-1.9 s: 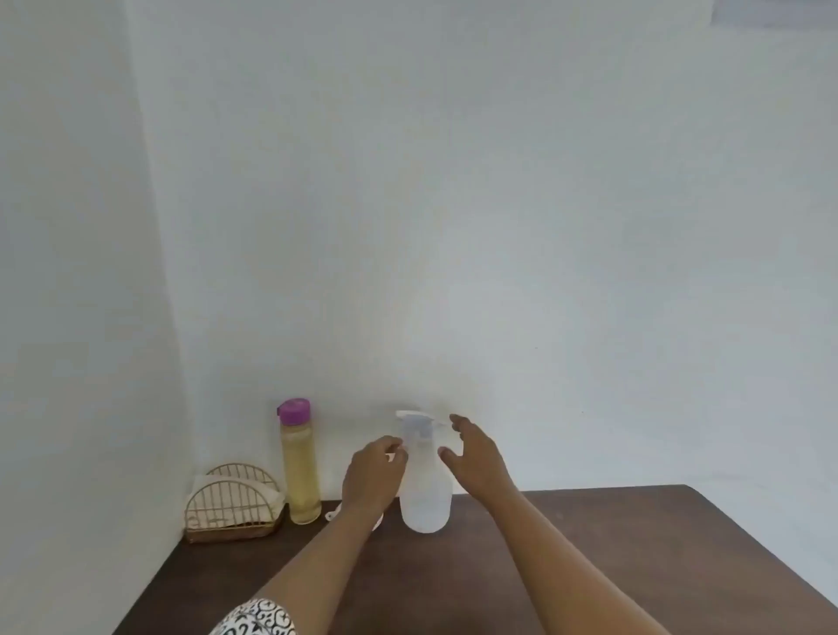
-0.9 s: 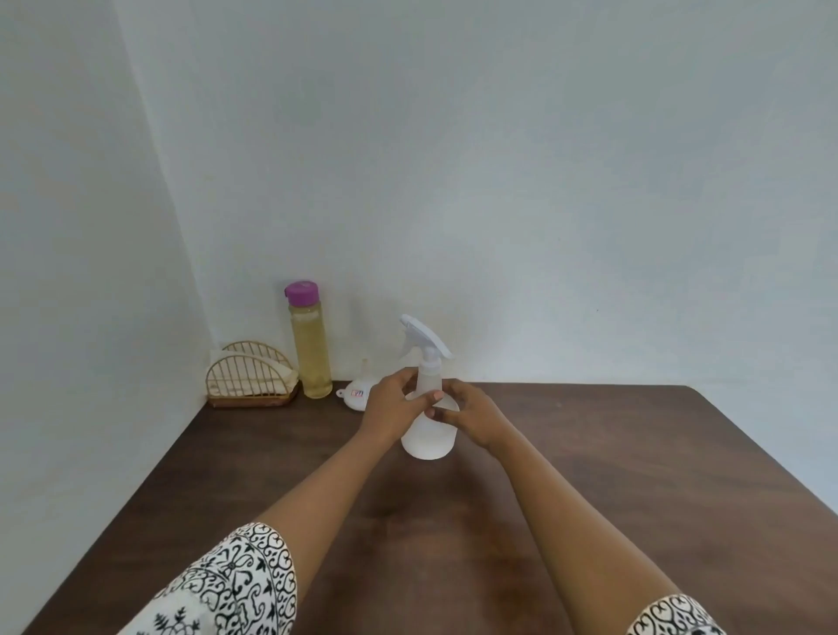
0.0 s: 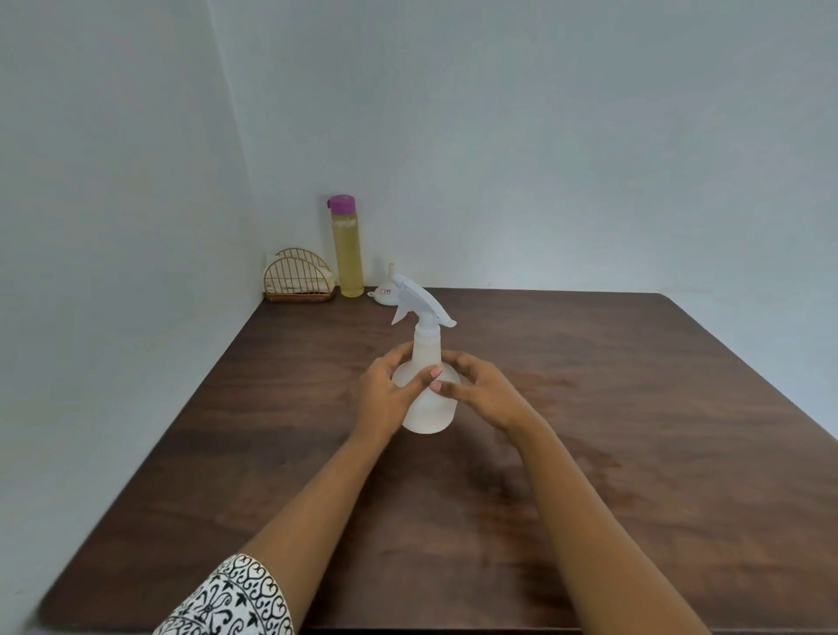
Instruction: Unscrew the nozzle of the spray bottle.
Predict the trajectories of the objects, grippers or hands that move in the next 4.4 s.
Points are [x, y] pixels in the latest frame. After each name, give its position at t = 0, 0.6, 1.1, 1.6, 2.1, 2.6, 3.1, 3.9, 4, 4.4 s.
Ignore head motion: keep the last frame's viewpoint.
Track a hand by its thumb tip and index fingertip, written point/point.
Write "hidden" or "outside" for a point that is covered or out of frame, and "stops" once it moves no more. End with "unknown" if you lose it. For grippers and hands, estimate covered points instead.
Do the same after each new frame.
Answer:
white trigger spray nozzle with tube: [422, 302] [421, 304] [422, 306] [421, 306] [421, 305] [420, 304] [419, 305] [419, 302] [418, 302] [443, 252]
left hand: [441, 366]/[424, 343] [446, 388]/[416, 357] stops
right hand: [430, 378]/[431, 355] [410, 329]/[430, 322] [426, 343]/[427, 317] [435, 332]/[420, 329] [424, 333]/[423, 325] [422, 330]/[427, 321] [416, 331]/[431, 320] [407, 342]/[420, 322] [406, 335]/[422, 321] [431, 293]/[440, 274]

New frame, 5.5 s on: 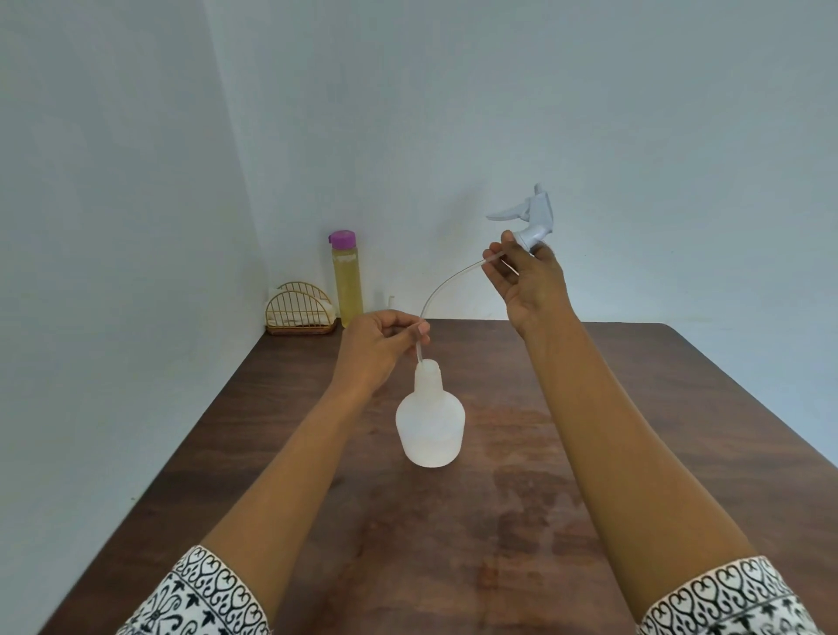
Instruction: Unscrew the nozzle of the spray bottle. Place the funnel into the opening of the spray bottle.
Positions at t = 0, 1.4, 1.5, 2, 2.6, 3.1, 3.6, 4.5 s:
white trigger spray nozzle with tube: [534, 216] [540, 352] [544, 374] [542, 389] [540, 396] [530, 393] stops
left hand: [427, 322]/[428, 323] [528, 460]/[532, 455] [535, 478]/[532, 465] [543, 500]/[527, 459] [560, 478]/[533, 445] [397, 398]/[411, 401] [383, 392]/[365, 372] [360, 337]/[368, 345]
right hand: [500, 237]/[507, 237] [526, 370]/[521, 372] [529, 393]/[525, 395] [530, 409]/[538, 408] [524, 403]/[549, 402] [511, 372]/[532, 364] [410, 333]/[414, 316] [415, 300]/[412, 293]

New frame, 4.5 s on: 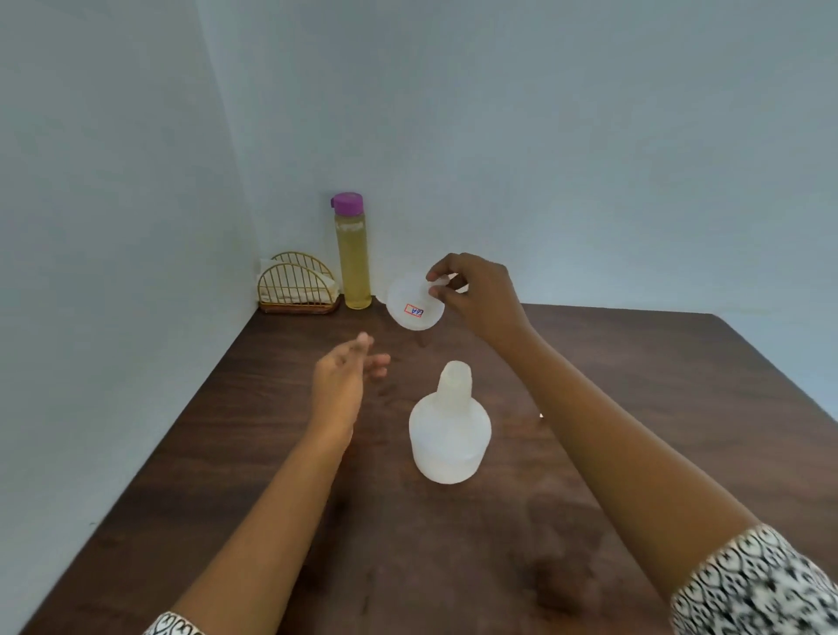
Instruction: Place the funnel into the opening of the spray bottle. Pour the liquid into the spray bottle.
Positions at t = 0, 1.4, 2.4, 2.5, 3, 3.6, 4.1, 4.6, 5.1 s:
translucent white spray bottle body: [449, 431] [449, 431] [450, 434] [450, 436] [452, 459] [458, 449] [464, 440] stops
white plastic funnel: [415, 302] [464, 306] [455, 344] [454, 346] [460, 363] [474, 358] stops
tall clear bottle of yellow liquid: [354, 261] [354, 261] [354, 261] [354, 261] [354, 261] [354, 261] [348, 262] [358, 262] [330, 349]
purple bottle cap: [347, 203] [347, 203] [347, 203] [347, 203] [347, 203] [347, 203] [347, 203] [348, 206] [315, 279]
left hand: [368, 333]/[378, 340] [477, 344]/[443, 276] [471, 456]/[452, 392] [466, 453]/[450, 395] [470, 481]/[444, 408] [281, 391]/[278, 382] [277, 402]/[267, 374] [279, 400]/[266, 371] [276, 388]/[262, 356]
right hand: [437, 289]/[433, 279] [475, 335]/[488, 280] [461, 383]/[481, 318] [457, 383]/[480, 312] [472, 405]/[485, 333] [339, 397]/[331, 372] [326, 301]/[362, 284] [335, 287]/[366, 277] [300, 385]/[332, 356]

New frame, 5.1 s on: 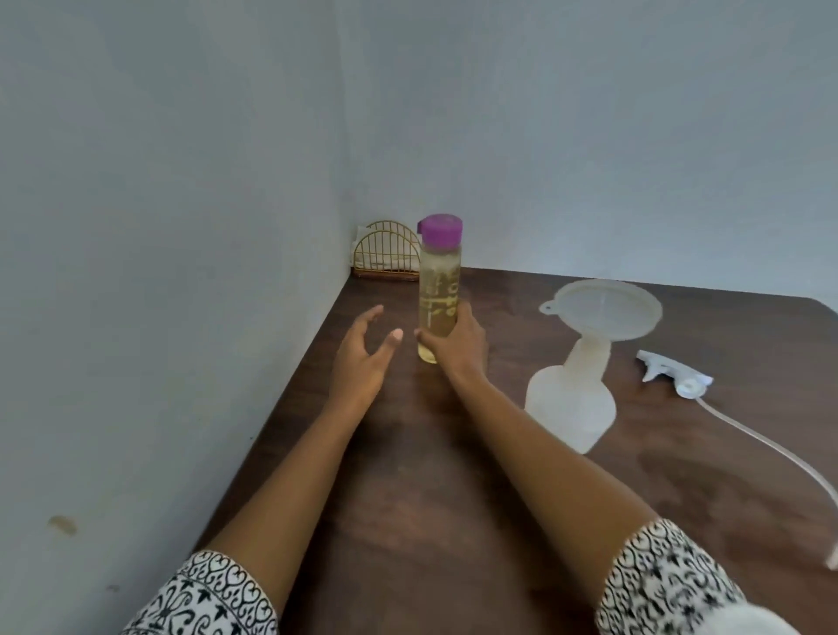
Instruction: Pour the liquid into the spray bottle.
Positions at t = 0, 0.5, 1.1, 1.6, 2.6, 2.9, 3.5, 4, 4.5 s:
tall clear bottle of yellow liquid: [439, 302] [481, 418] [496, 434] [507, 433] [512, 436] [511, 436] [510, 432] [512, 434] [523, 427]
purple bottle cap: [440, 232] [486, 326] [514, 350] [533, 351] [542, 352] [522, 335] [545, 348] [536, 345] [729, 326]
left hand: [403, 329]/[385, 302] [519, 385]/[489, 347] [533, 393]/[506, 351] [544, 406]/[514, 367] [551, 407]/[513, 373] [549, 406]/[513, 368] [548, 402]/[502, 365] [555, 405]/[508, 371] [574, 415]/[525, 375]
right hand: [414, 332]/[441, 308] [485, 440]/[485, 400] [463, 352]/[489, 310] [530, 375]/[541, 295] [539, 320]/[484, 293] [487, 339]/[495, 317] [519, 384]/[470, 286] [520, 373]/[475, 323] [685, 320]/[652, 273]

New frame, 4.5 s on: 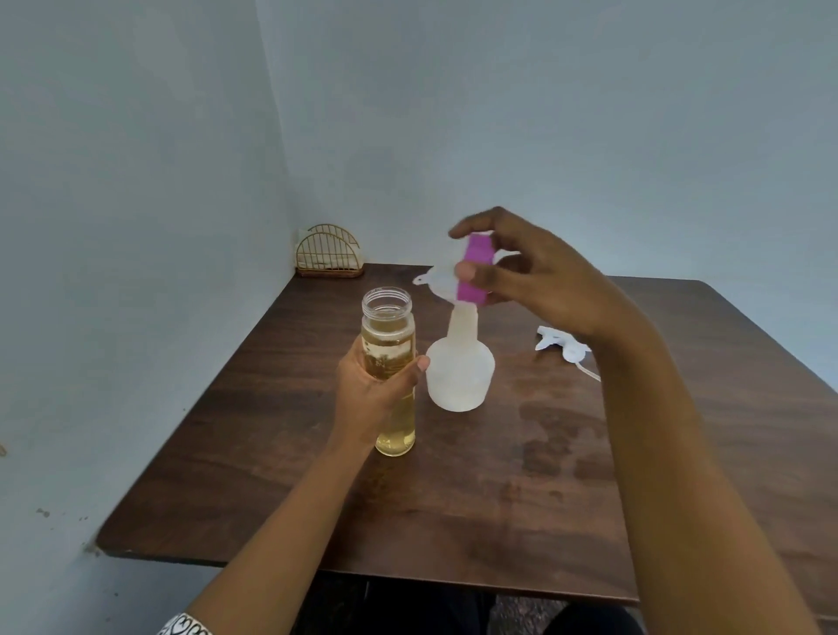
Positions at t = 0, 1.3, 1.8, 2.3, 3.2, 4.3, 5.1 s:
white plastic funnel: [444, 281] [444, 281] [444, 281] [471, 265] [481, 254] stops
tall clear bottle of yellow liquid: [390, 373] [423, 376] [464, 371] [561, 276] [553, 285] [557, 276] [559, 267]
purple bottle cap: [475, 267] [547, 393] stops
left hand: [434, 363]/[404, 337] [353, 303]/[372, 306] [418, 247]/[423, 267] [430, 270]/[437, 270] stops
right hand: [455, 266]/[451, 238] [389, 390]/[423, 336] [429, 365]/[462, 329] [527, 273]/[552, 243] [537, 309]/[543, 263] [549, 296]/[539, 238] [550, 289]/[534, 232]

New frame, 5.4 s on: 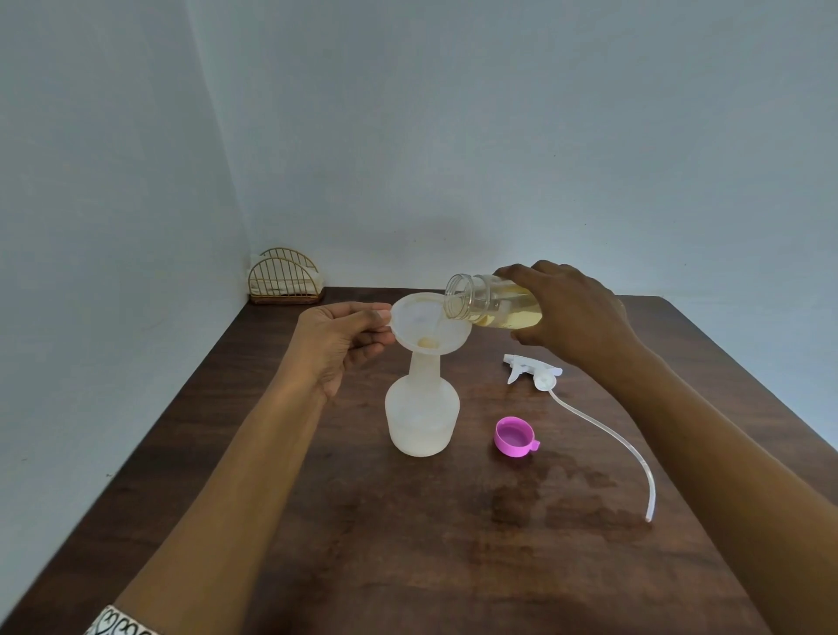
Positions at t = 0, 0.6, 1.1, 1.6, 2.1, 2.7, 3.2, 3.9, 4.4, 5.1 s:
tall clear bottle of yellow liquid: [522, 305] [523, 301] [523, 299] [525, 296] [527, 292] [533, 288] [533, 289] [533, 285] stops
right hand: [512, 325]/[494, 264] [512, 320]/[495, 262] [512, 319]/[492, 262] [511, 315]/[491, 260] [514, 312]/[491, 258] [519, 308]/[496, 253] [520, 308]/[498, 254] [521, 304]/[495, 253] stops

